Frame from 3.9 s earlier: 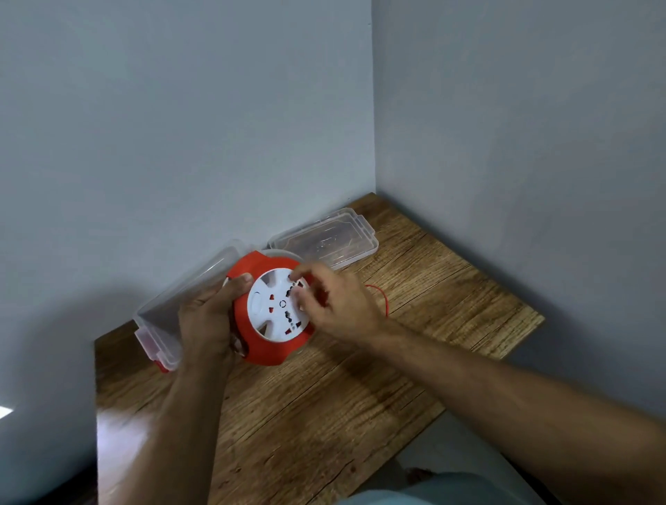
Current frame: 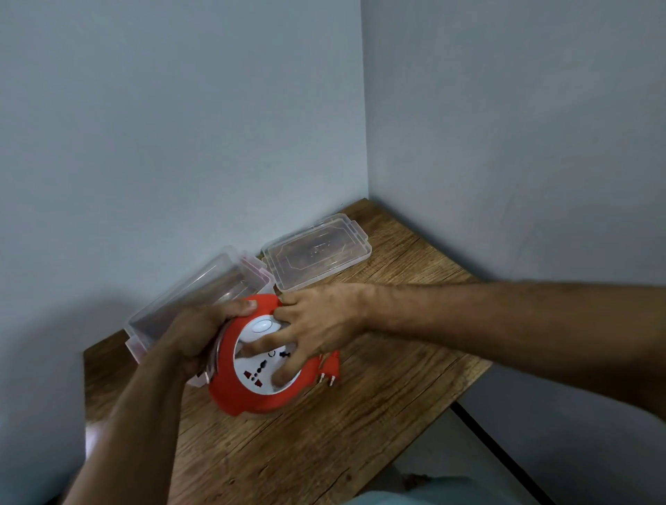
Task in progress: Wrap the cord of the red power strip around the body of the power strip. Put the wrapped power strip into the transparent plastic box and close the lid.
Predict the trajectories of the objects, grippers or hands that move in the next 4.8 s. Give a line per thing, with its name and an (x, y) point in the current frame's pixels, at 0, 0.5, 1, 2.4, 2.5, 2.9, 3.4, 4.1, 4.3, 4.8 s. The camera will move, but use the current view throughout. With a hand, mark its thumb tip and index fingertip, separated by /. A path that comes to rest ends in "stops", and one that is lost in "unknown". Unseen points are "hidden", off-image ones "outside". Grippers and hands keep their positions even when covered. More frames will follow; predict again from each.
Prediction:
red and white round power strip: (266, 354) (260, 341) (264, 312) (185, 272) (188, 284) (211, 316) (226, 315) (234, 321) stops
left hand: (259, 306)/(263, 314) (257, 294)/(259, 303) (237, 278)/(244, 283) (140, 283)/(145, 283) (140, 287)/(145, 287) (165, 298)/(168, 300) (189, 298)/(178, 296) (210, 318)/(190, 291) stops

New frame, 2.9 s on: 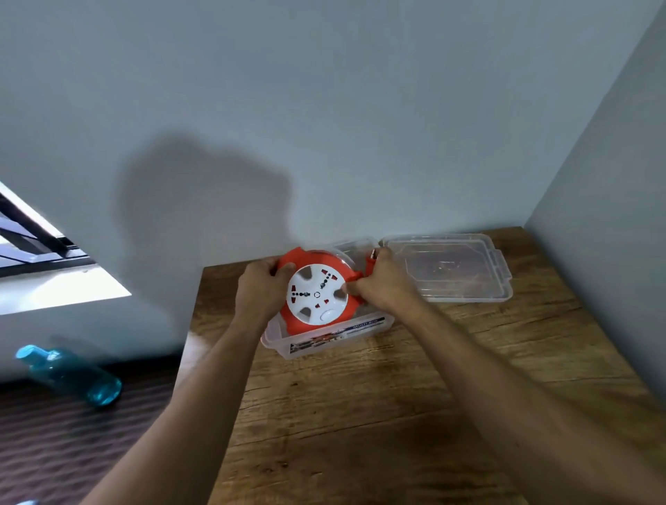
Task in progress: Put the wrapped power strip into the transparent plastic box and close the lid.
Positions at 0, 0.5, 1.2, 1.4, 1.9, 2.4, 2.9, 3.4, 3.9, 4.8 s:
red and white round power strip: (317, 293) (330, 298) (336, 308) stops
transparent plastic lid: (445, 269) (445, 269) (445, 269) (445, 269) (445, 269) (448, 215) (356, 246) (337, 295) stops
transparent plastic box: (326, 307) (326, 307) (326, 307) (326, 307) (326, 307) (326, 307) (326, 307) (326, 307) (332, 331) (332, 319)
left hand: (288, 261)/(288, 262) (307, 270)/(298, 262) (318, 297)/(309, 260) (316, 295)/(308, 259) (316, 293)/(306, 260) (313, 305)/(318, 285) (261, 272)/(270, 267) (271, 319)/(255, 311) (262, 331)/(266, 334) (267, 319)/(273, 317)
right hand: (338, 288)/(369, 253) (367, 294)/(372, 292) (363, 285)/(364, 268) (431, 257)/(424, 248) (407, 305)/(409, 292) (472, 257)/(484, 260) (432, 279)/(430, 268) (404, 300)/(418, 315) (393, 296)/(418, 299) (405, 315)/(393, 308)

